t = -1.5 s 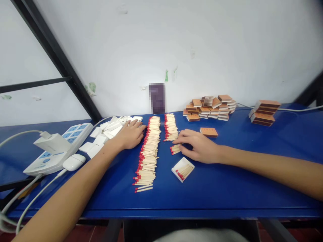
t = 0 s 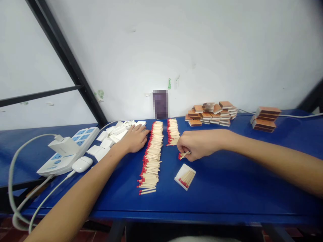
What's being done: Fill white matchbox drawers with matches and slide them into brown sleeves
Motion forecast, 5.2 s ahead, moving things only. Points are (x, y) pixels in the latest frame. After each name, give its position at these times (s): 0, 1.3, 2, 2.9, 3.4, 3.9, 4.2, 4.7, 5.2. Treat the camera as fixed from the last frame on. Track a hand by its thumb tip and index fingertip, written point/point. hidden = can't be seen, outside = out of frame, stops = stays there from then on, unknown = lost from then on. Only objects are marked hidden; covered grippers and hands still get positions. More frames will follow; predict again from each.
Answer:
white matchbox drawer: (185, 177) (185, 177) (184, 181) (185, 185) (186, 179) (188, 181) (184, 165) (181, 155) (186, 167)
small bunch of red-tipped matches: (184, 155) (185, 157) (184, 178) hidden hidden hidden hidden hidden hidden
right hand: (190, 157)/(189, 157) (193, 158)/(194, 159) (192, 176)/(196, 180) (188, 170)/(188, 181) (196, 179)/(185, 175) (195, 172)/(190, 180) (191, 167)/(193, 162) (187, 159)/(189, 154) (187, 151)/(191, 145)

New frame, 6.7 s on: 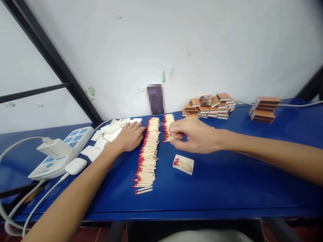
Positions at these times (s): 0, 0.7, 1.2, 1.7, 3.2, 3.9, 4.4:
right hand: (175, 141)/(183, 139) (189, 166)/(194, 164) (190, 165)/(190, 167) (192, 165)/(191, 167) (193, 150)/(193, 153) (179, 142)/(177, 143) (179, 144)/(175, 147)

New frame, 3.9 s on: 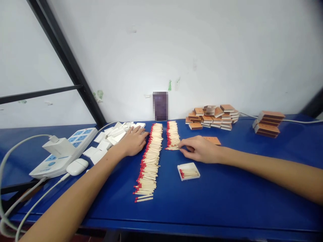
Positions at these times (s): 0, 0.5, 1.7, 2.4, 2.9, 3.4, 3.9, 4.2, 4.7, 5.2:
right hand: (183, 151)/(181, 152) (183, 152)/(179, 155) (186, 146)/(187, 146) (186, 150)/(186, 150) (187, 145)/(179, 141) (187, 147)/(183, 146) (186, 147)/(185, 147) (187, 149)/(187, 148) (185, 150)/(186, 151) (189, 148)/(190, 147)

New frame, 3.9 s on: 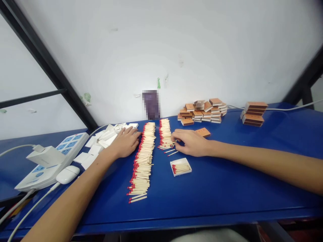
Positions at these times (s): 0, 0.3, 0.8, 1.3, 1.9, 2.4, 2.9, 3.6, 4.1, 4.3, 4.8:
right hand: (177, 144)/(176, 144) (178, 145)/(178, 145) (176, 146)/(177, 147) (180, 144)/(181, 144) (187, 147)/(188, 148) (174, 149)/(176, 151) (172, 150)/(168, 153) (173, 150)/(167, 153) (173, 150)/(169, 153) (174, 149)/(169, 153) (174, 148)/(175, 154)

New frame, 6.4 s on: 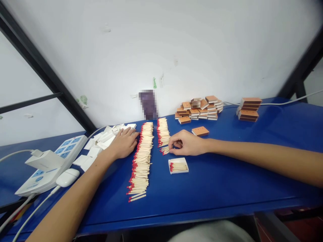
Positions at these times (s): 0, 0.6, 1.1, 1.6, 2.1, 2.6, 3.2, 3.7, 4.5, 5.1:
right hand: (171, 152)/(172, 152) (171, 154)/(171, 155) (171, 153)/(171, 155) (171, 154)/(174, 153) (172, 153)/(169, 153) (171, 154)/(171, 154) (172, 149)/(168, 153) (172, 151)/(167, 155) (171, 148)/(164, 148) (172, 146)/(172, 150)

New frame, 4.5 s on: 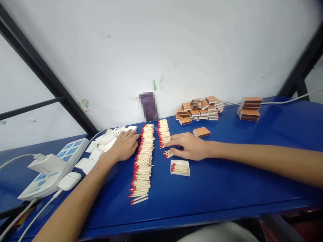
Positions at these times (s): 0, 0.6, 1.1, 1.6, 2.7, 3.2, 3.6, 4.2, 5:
small bunch of red-tipped matches: (169, 153) (170, 153) (169, 153) (169, 153) (170, 154) (169, 152) (173, 151) (179, 154) (186, 154)
left hand: (137, 142)/(140, 136) (137, 142)/(140, 136) (137, 141)/(140, 136) (137, 141)/(140, 136) (140, 136)/(143, 134) (143, 135)/(147, 134) (177, 171)/(179, 157) (176, 172)/(171, 162) (174, 173)/(168, 165)
right hand: (172, 150)/(165, 149) (173, 147)/(173, 152) (174, 148)/(179, 153) (175, 148)/(172, 152) (175, 149)/(173, 154) (173, 155)/(166, 152) (173, 155)/(172, 157) (184, 155)/(182, 156) (196, 154)/(192, 154)

